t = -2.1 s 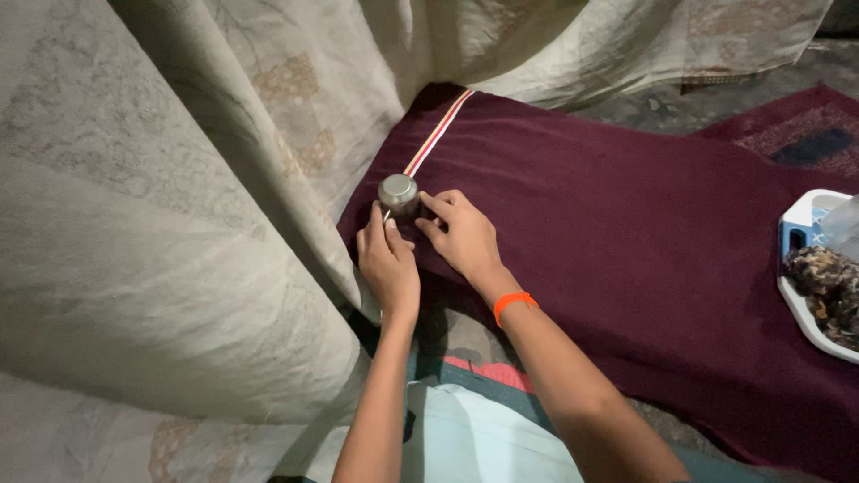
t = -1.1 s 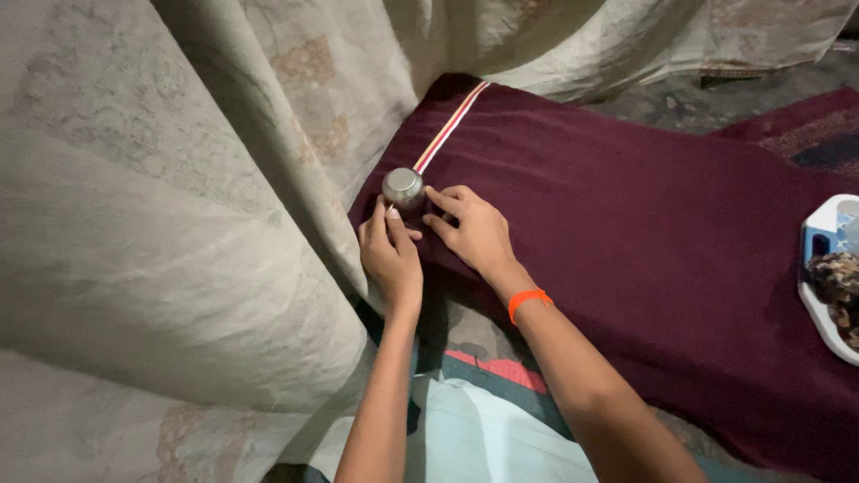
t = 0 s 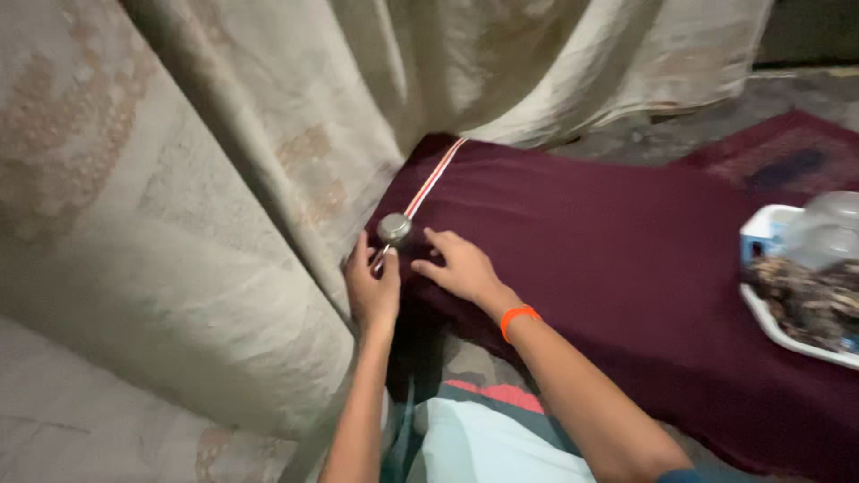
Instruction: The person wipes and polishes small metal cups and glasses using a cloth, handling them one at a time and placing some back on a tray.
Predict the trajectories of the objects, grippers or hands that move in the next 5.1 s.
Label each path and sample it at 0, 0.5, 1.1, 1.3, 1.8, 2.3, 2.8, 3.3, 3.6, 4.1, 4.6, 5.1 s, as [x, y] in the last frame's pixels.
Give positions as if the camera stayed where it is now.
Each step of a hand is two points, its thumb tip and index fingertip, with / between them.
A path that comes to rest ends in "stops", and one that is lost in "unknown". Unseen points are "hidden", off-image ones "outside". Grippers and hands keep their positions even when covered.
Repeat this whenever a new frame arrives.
small steel cup with handle: hidden outside outside outside outside outside outside [782, 232] [738, 232] [724, 234] [820, 248] outside
brown floral patterned cloth: [808, 298] [808, 298] [808, 298] [808, 298] [808, 298] [808, 298] [808, 298] outside outside outside outside outside
left hand: [394, 250]/[365, 230] [552, 251]/[518, 221] [842, 299]/[808, 279] [852, 303]/[820, 275] outside outside outside [744, 212]/[706, 208] [684, 206]/[682, 226] [659, 209]/[690, 232] [755, 193]/[784, 203] outside
right hand: [417, 267]/[428, 229] [559, 286]/[572, 239] [816, 295]/[837, 249] [842, 302]/outside outside outside outside [816, 277]/[838, 234] [784, 279]/[819, 232] [827, 250]/[850, 209] outside outside

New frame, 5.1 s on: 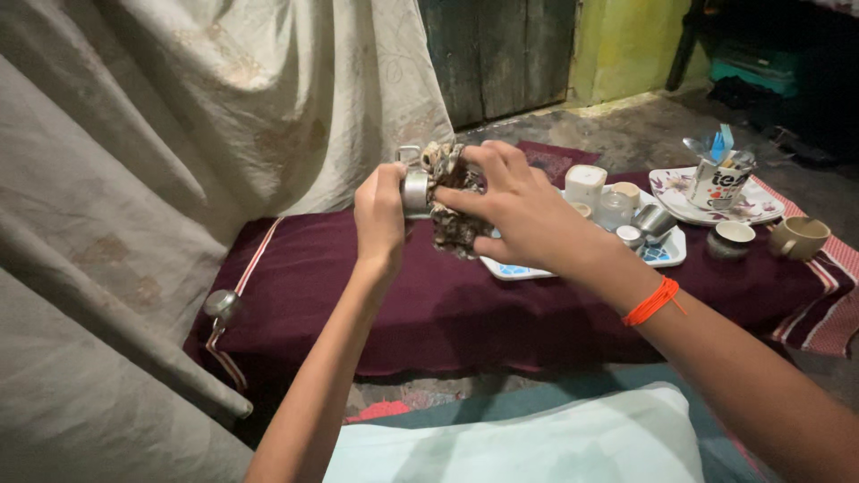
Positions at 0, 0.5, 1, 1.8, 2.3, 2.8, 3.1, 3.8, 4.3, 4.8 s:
small steel cup with handle: [416, 192] [425, 196] [439, 220] [445, 221] [448, 227] [424, 227] [441, 232] [443, 211] [449, 211] [451, 209]
brown floral patterned cloth: [454, 199] [455, 226] [465, 242] [480, 229] [488, 236] [452, 218] [471, 222] [481, 213] [477, 201] [478, 251]
left hand: [394, 166]/[412, 181] [415, 179]/[416, 168] [421, 218]/[441, 187] [442, 199]/[440, 198] [457, 213]/[453, 186] [397, 167]/[446, 191] [407, 183]/[453, 213] [421, 199]/[444, 169] [426, 174]/[438, 189] [442, 199]/[449, 163]
right hand: [480, 244]/[441, 197] [445, 255]/[431, 233] [465, 264]/[452, 250] [477, 270]/[468, 264] [477, 279]/[469, 269] [503, 258]/[517, 260] [497, 262]/[513, 259] [469, 252]/[465, 252] [470, 255]/[475, 245] [476, 253]/[456, 233]

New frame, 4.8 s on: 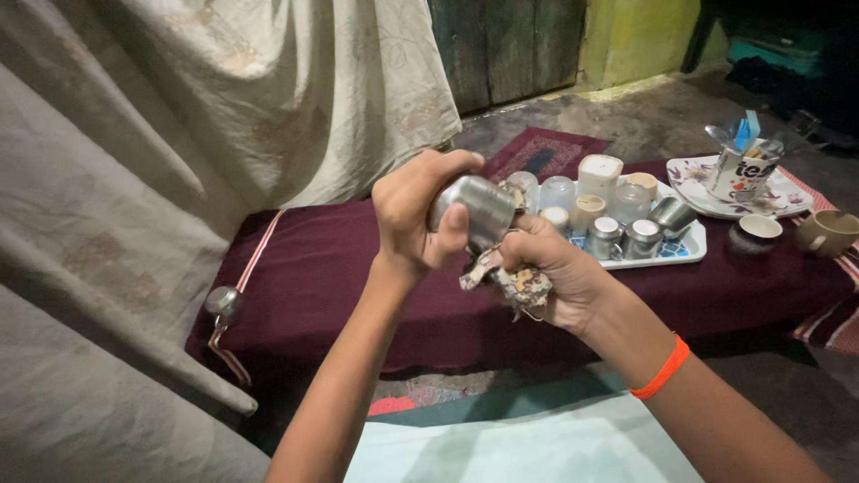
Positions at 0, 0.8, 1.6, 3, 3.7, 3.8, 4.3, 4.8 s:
small steel cup with handle: [474, 211] [463, 211] [455, 215] [482, 225] [476, 223] [471, 237] [478, 241] [483, 208]
brown floral patterned cloth: [515, 268] [499, 230] [489, 222] [517, 243] [533, 230] [509, 246] [527, 276] [546, 205]
left hand: [464, 200]/[471, 160] [427, 175]/[463, 181] [439, 160]/[472, 196] [454, 183]/[462, 211] [448, 220]/[469, 172] [442, 192]/[478, 184] [456, 209]/[471, 194] [445, 179]/[464, 194]
right hand: [496, 255]/[475, 233] [488, 261]/[497, 249] [497, 269]/[501, 258] [501, 282]/[511, 262] [519, 285]/[524, 270] [519, 276]/[537, 268] [510, 290]/[497, 276] [559, 228]/[541, 204]

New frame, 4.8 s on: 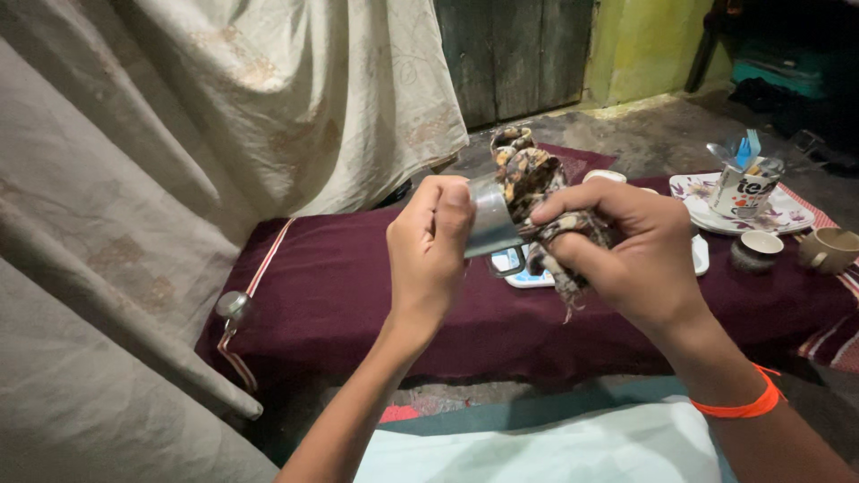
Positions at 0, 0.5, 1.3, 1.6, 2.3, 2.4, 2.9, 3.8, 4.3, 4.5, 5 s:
small steel cup with handle: [489, 216] [449, 203] [478, 187] [477, 192] [543, 286] [548, 292] [508, 228] [510, 211] [493, 213] [491, 218] [470, 231]
brown floral patterned cloth: [548, 215] [552, 182] [528, 202] [548, 207] [574, 266] [575, 258] [556, 205] [555, 192] [537, 203] [532, 213] [500, 227]
left hand: [454, 187]/[470, 203] [428, 177]/[438, 192] [450, 192]/[469, 171] [487, 202]/[468, 156] [543, 266]/[546, 238] [528, 262]/[546, 242] [427, 202]/[507, 202] [446, 175]/[513, 173] [441, 178]/[507, 201] [440, 184]/[505, 210] [441, 194]/[481, 197]
right hand: [560, 236]/[543, 213] [615, 190]/[605, 169] [487, 250]/[536, 151] [498, 242]/[537, 162] [551, 169]/[516, 203] [543, 167]/[512, 203] [571, 146]/[530, 157] [592, 156]/[563, 148] [561, 165]/[558, 151] [549, 178]/[552, 165] [490, 221]/[496, 190]

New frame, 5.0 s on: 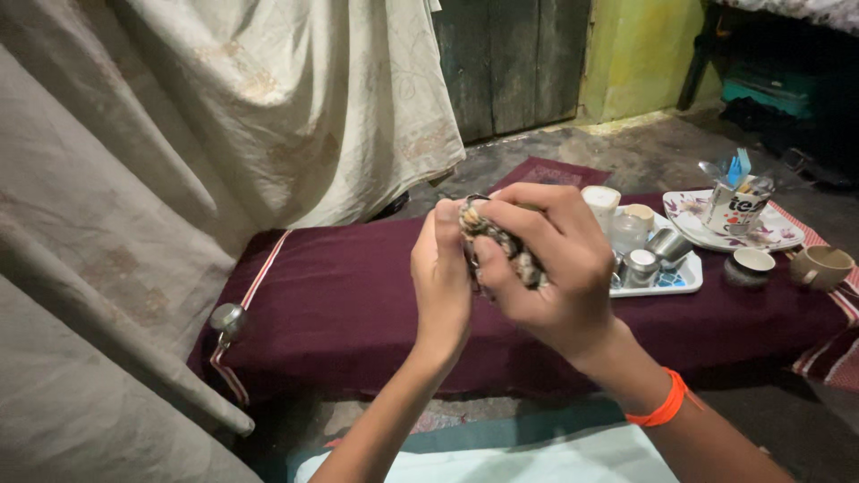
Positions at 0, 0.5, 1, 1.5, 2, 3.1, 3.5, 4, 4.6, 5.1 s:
small steel cup with handle: [468, 244] [463, 226] [511, 248] [490, 273] hidden [510, 234] [500, 236] [522, 286] [492, 262] [474, 248]
brown floral patterned cloth: [499, 241] [510, 242] [545, 233] [516, 260] [487, 244] [576, 229] [512, 250] [534, 195] [479, 250] [516, 163]
left hand: [441, 208]/[479, 211] [490, 220]/[458, 194] [494, 269]/[497, 194] [466, 228]/[501, 232] [450, 215]/[492, 223] [474, 221]/[502, 205] [477, 207]/[505, 211] [498, 228]/[511, 234] [447, 214]/[474, 207] [443, 224]/[465, 224]
right hand: [490, 235]/[495, 205] [495, 187]/[487, 186] [530, 170]/[517, 186] [519, 197]/[510, 195] [481, 230]/[485, 214] [634, 163]/[618, 156] [526, 169]/[521, 169] [539, 87]/[534, 98] [450, 155]/[457, 161] [511, 76]/[517, 79]

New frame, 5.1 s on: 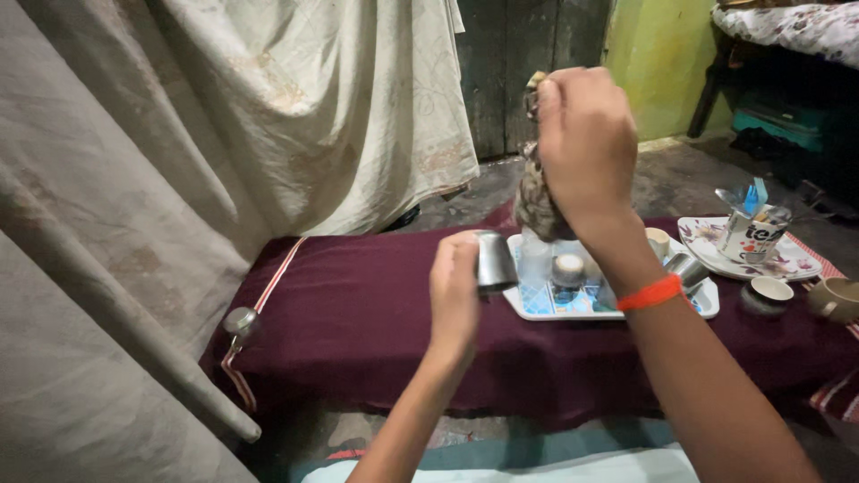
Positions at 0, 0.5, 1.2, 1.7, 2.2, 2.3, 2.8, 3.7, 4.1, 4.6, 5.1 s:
small steel cup with handle: [493, 262] hidden hidden [461, 249] [499, 257] [504, 256] [487, 252] [512, 250] [469, 236] [471, 223] [464, 228]
brown floral patterned cloth: [538, 181] [474, 240] [461, 175] [511, 256] [544, 274] [550, 271] [512, 276] [559, 267] [553, 295] [520, 282] [518, 267]
left hand: [463, 237]/[484, 238] [448, 239]/[472, 227] [413, 202]/[451, 210] [463, 225]/[468, 229] [521, 260]/[493, 214] [529, 262]/[500, 211] [470, 220]/[482, 253] [484, 243]/[505, 223] [440, 210]/[456, 201] [472, 202]/[468, 191] [431, 201]/[476, 213]
right hand: [538, 98]/[543, 100] [468, 170]/[470, 178] [469, 217]/[479, 167] [499, 265]/[518, 229] [514, 254]/[512, 239] [518, 255]/[520, 231] [510, 280]/[524, 273] [545, 250]/[555, 240] [542, 279]/[540, 252] [504, 290]/[516, 236] [509, 294]/[533, 229]

